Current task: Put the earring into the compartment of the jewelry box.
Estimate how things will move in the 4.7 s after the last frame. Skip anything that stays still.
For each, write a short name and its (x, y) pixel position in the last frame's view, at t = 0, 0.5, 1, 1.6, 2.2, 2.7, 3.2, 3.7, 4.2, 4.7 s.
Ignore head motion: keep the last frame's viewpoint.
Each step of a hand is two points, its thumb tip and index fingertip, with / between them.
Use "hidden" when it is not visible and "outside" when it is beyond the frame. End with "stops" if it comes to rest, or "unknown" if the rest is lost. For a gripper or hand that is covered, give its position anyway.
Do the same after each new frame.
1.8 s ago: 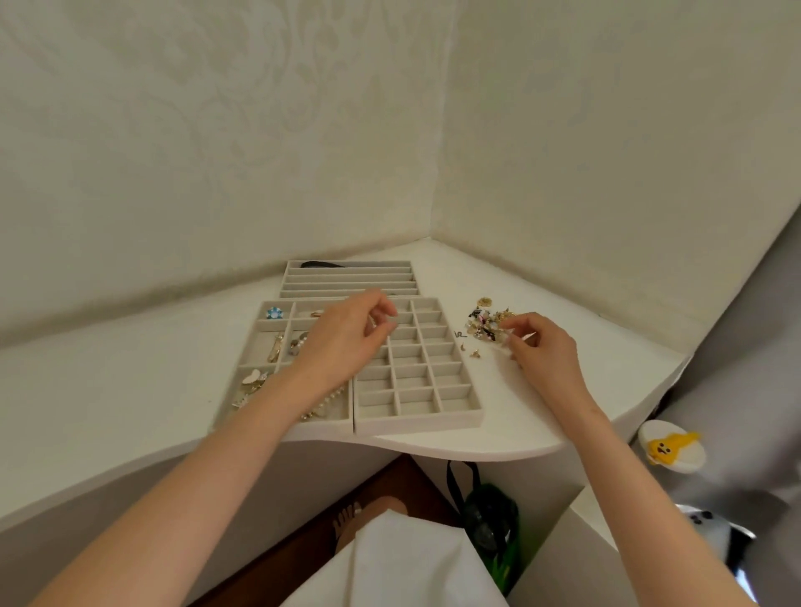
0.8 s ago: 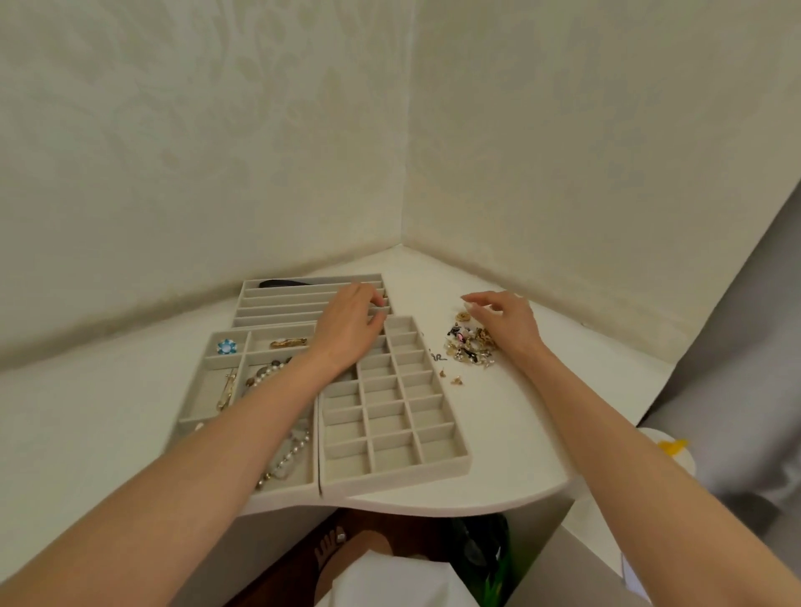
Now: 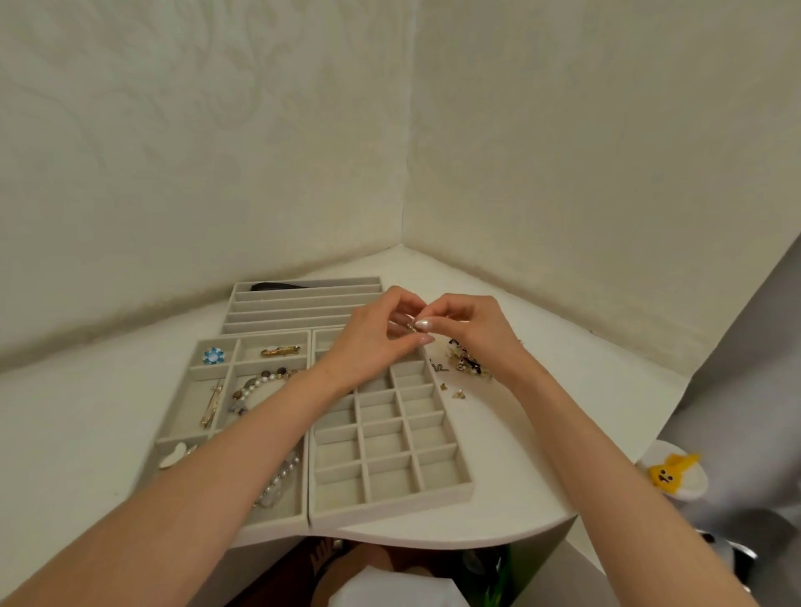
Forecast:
black and white earring: (416, 325) (378, 330) (345, 334) (340, 342) (342, 342) (340, 342) (343, 340) (341, 341) hidden hidden
left hand: (434, 336)/(427, 308) (390, 309)/(396, 312) (346, 322)/(347, 323) (341, 334)/(343, 334) (342, 332)/(339, 332) (339, 337)/(339, 333) (336, 337)/(342, 333) (332, 332)/(336, 332) (375, 303)/(382, 303) (413, 325)/(414, 312)
right hand: (419, 326)/(418, 324) (486, 321)/(476, 315) (485, 315)/(481, 315) (500, 317)/(493, 317) (495, 323)/(486, 314) (499, 326)/(486, 321) (472, 331)/(477, 329) (508, 331)/(496, 322) (467, 313)/(466, 316) (448, 308)/(451, 315)

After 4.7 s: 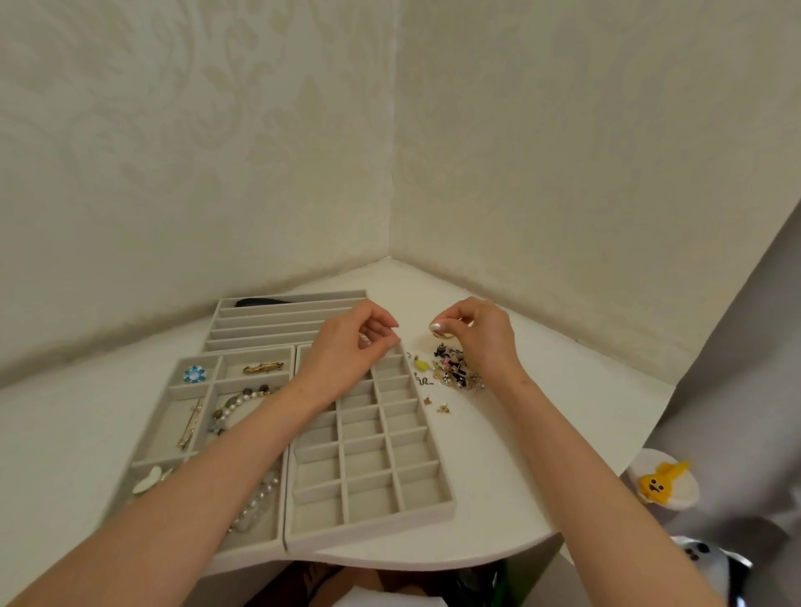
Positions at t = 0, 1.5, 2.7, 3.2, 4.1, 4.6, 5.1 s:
yellow-green drop earring: (423, 363) (414, 344) hidden hidden hidden hidden hidden
yellow-green drop earring: hidden hidden (466, 333) (469, 335) (395, 338) (349, 354) hidden
gold dangling earring: hidden hidden hidden hidden hidden (485, 343) (400, 339)
left hand: (396, 339)/(397, 326) (419, 353)/(409, 326) (359, 343)/(361, 345) (351, 314)/(355, 311) (397, 339)/(392, 340) (353, 348)/(347, 351) (389, 338)/(388, 320)
right hand: (432, 320)/(435, 327) (405, 335)/(410, 337) (473, 323)/(473, 316) (485, 331)/(474, 332) (410, 325)/(407, 322) (494, 345)/(481, 333) (402, 345)/(395, 322)

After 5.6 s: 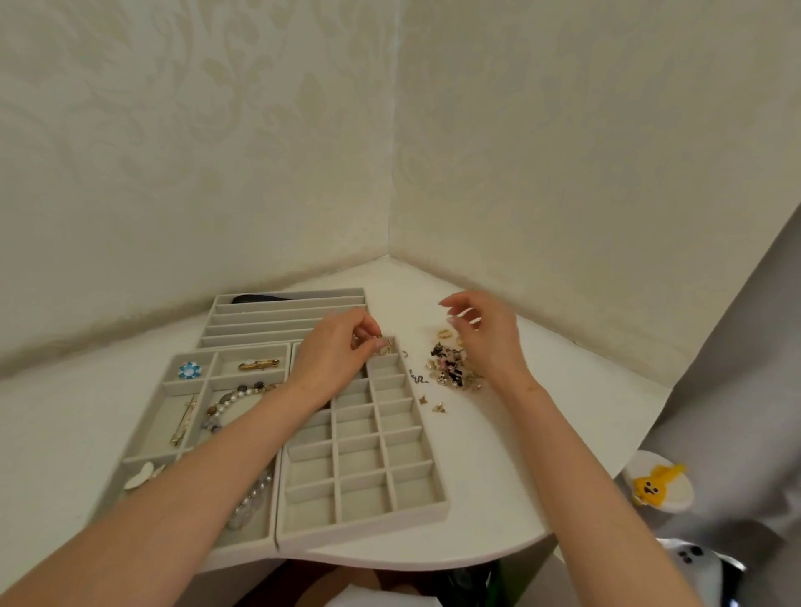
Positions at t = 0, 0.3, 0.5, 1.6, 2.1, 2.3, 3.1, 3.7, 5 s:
gold dangling earring: hidden hidden (469, 356) (458, 337) (384, 340) (389, 350) stops
small gold hoop earring: (463, 340) (463, 340) (463, 340) hidden hidden hidden (461, 338) hidden (375, 373)
small gold hoop earring: (444, 334) (444, 334) (444, 334) (444, 334) (444, 334) (444, 334) (444, 334) hidden (416, 326)
left hand: (387, 340)/(382, 335) (384, 340)/(378, 334) (385, 340)/(378, 336) (356, 336)/(382, 337) (360, 334)/(379, 323) (364, 334)/(379, 328) (360, 336)/(384, 337) (411, 349)/(395, 329) (387, 354)/(384, 352)
right hand: (452, 319)/(440, 305) (471, 339)/(461, 333) (465, 356)/(468, 352) (453, 329)/(460, 332) (392, 348)/(384, 322) (395, 344)/(384, 312) (465, 334)/(462, 333) (398, 349)/(386, 339) (415, 330)/(414, 324)

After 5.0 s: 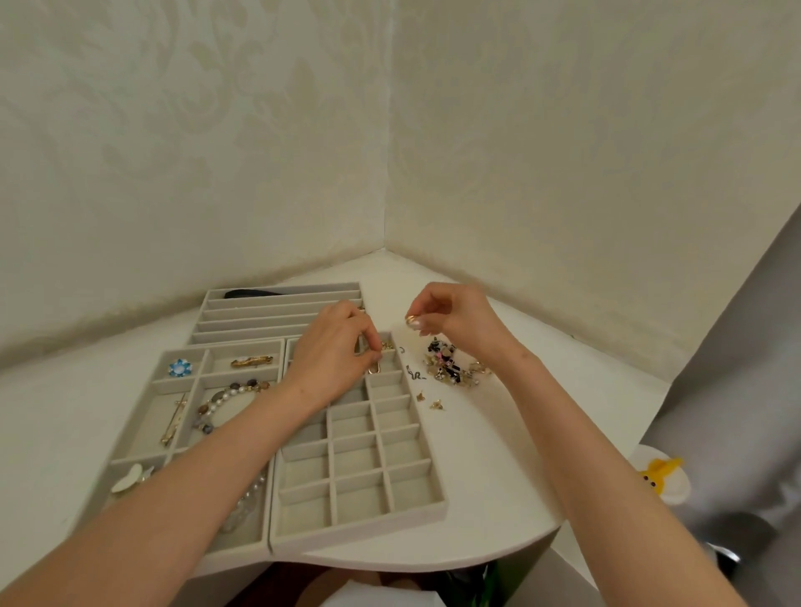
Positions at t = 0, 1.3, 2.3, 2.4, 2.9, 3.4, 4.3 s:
small gold hoop earring: (413, 322) (389, 369) stops
thin pale hoop earring: hidden (466, 346) (466, 346) (466, 346) (455, 339) (391, 325) (354, 369)
left hand: (384, 350)/(381, 347) (373, 326)/(383, 322) (436, 341)/(441, 341) (442, 344)/(447, 343) (457, 338)/(451, 336) (386, 314)/(385, 323) (361, 354)/(345, 364)
right hand: (412, 325)/(411, 320) (479, 352)/(478, 350) (473, 370)/(475, 359) (476, 364)/(474, 355) (463, 337)/(462, 324) (459, 335)/(463, 328) (460, 350)/(458, 346)

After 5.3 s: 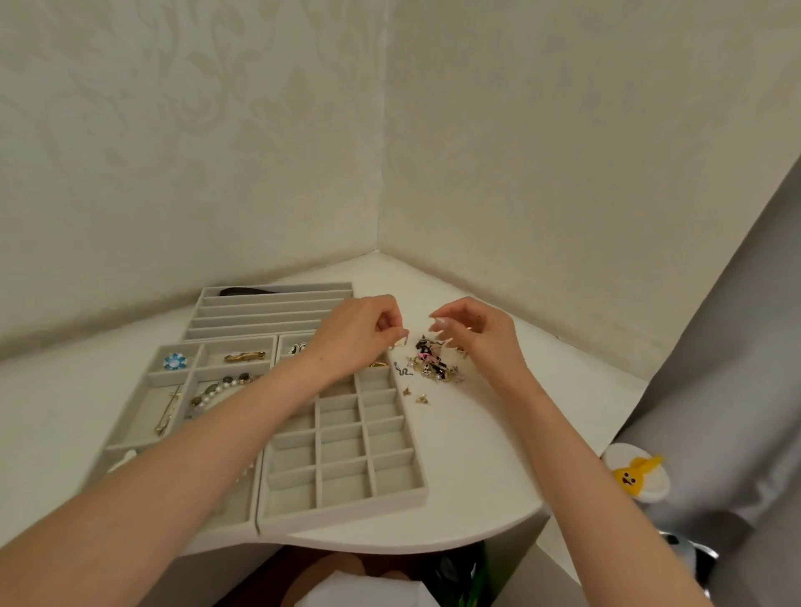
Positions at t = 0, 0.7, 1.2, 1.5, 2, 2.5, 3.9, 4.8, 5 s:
thin pale hoop earring: (405, 339) (338, 365) hidden hidden hidden (344, 367) stops
pink earring: hidden (459, 347) (460, 344) (447, 329) (423, 328) (349, 329) (308, 368) stops
pink earring: hidden hidden hidden hidden hidden hidden (453, 363) (355, 339) (312, 334)
left hand: (409, 331)/(401, 333) (343, 353)/(340, 352) (361, 324)/(362, 324) (430, 335)/(415, 324) (434, 334)/(423, 320) (351, 330)/(353, 328) (309, 360)/(310, 358) (362, 338)/(350, 340) (313, 332)/(312, 339)
right hand: (441, 325)/(435, 321) (459, 344)/(461, 345) (461, 337)/(459, 339) (448, 322)/(449, 326) (441, 332)/(427, 325) (495, 328)/(477, 316) (454, 360)/(451, 365) (416, 353)/(411, 346) (392, 364)/(389, 349)

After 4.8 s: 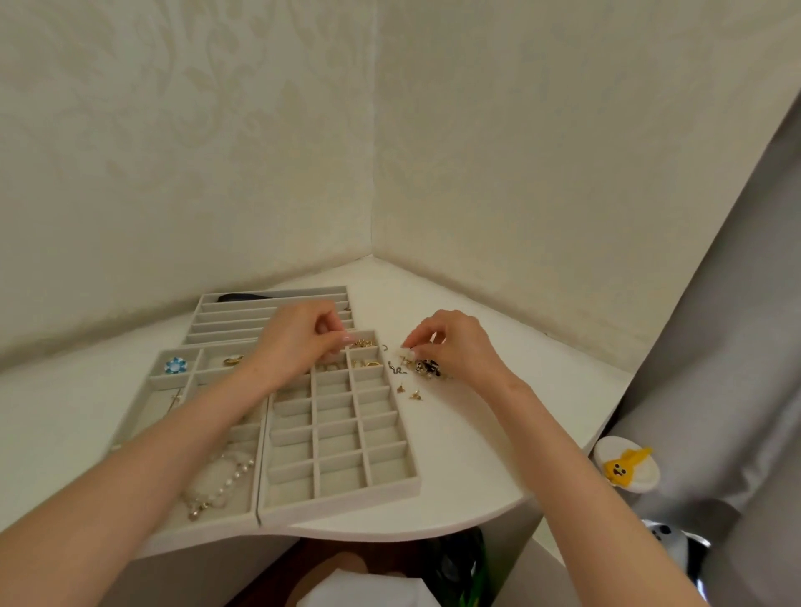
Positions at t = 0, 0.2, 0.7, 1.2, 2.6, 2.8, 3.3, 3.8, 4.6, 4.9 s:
pink earring: (349, 339) (308, 336) (295, 369) hidden hidden hidden hidden hidden hidden hidden
dark snake-shaped earring: (397, 369) (396, 367) (394, 362) (409, 342) (372, 359) (376, 367) (377, 367) (373, 378) (370, 385) (370, 385)
left hand: (356, 338)/(344, 340) (309, 334)/(308, 341) (296, 366)/(292, 365) (341, 338)/(339, 340) (381, 368)/(379, 353) (381, 373)/(384, 365) (384, 372)/(382, 364) (371, 381)/(377, 367) (367, 354)/(385, 362) (369, 337)/(385, 341)
right hand: (409, 352)/(404, 345) (386, 363)/(383, 349) (393, 356)/(395, 357) (411, 333)/(419, 332) (463, 347)/(430, 351) (468, 335)/(442, 330) (428, 336)/(424, 340) (436, 340)/(433, 344) (435, 321)/(436, 327) (416, 340)/(408, 338)

